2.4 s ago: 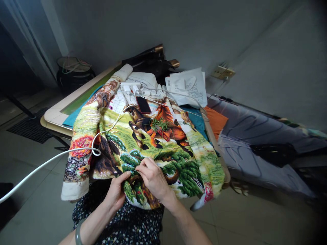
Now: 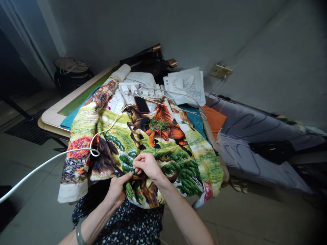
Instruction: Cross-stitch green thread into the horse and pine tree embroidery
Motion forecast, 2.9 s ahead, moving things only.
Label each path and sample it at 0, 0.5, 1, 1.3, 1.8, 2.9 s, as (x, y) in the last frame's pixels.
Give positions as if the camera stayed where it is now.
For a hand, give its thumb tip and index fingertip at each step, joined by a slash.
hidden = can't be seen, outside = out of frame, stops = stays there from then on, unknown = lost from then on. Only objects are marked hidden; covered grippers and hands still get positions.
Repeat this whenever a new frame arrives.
right hand: (132, 164)/(134, 163) (133, 163)/(134, 163) (133, 164)/(135, 164) (132, 166)/(135, 165) (134, 169)/(133, 172) (135, 170)/(133, 176)

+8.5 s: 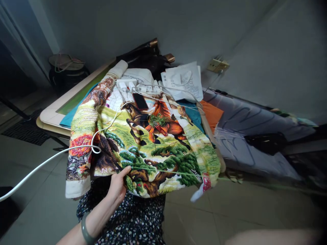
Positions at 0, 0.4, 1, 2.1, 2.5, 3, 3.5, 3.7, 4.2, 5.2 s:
needle with green thread: hidden (198, 161) (134, 171) (134, 168) (133, 169) (167, 159) (224, 143) (139, 170) (134, 171) (133, 169)

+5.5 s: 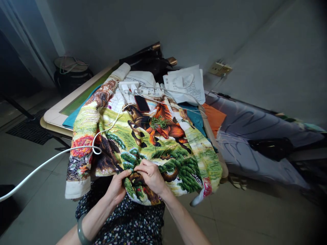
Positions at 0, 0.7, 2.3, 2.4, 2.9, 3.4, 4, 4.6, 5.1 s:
needle with green thread: (133, 171) (132, 172) (177, 168) (145, 169) (135, 172) (137, 168) (135, 172) stops
right hand: (137, 168)/(132, 172) (137, 169)/(133, 172) (164, 168)/(160, 166) (152, 170)/(147, 169) (138, 173)/(132, 172) (141, 169)/(135, 166) (139, 171)/(132, 171) (138, 172)/(131, 171) (138, 169)/(132, 170)

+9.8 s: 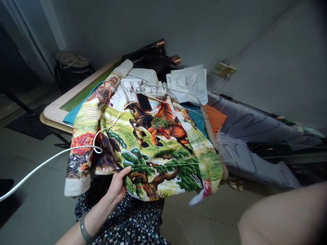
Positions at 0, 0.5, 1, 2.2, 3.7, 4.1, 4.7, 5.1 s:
needle with green thread: (157, 172) (136, 171) (135, 171) (135, 170) hidden hidden (135, 171) (134, 170)

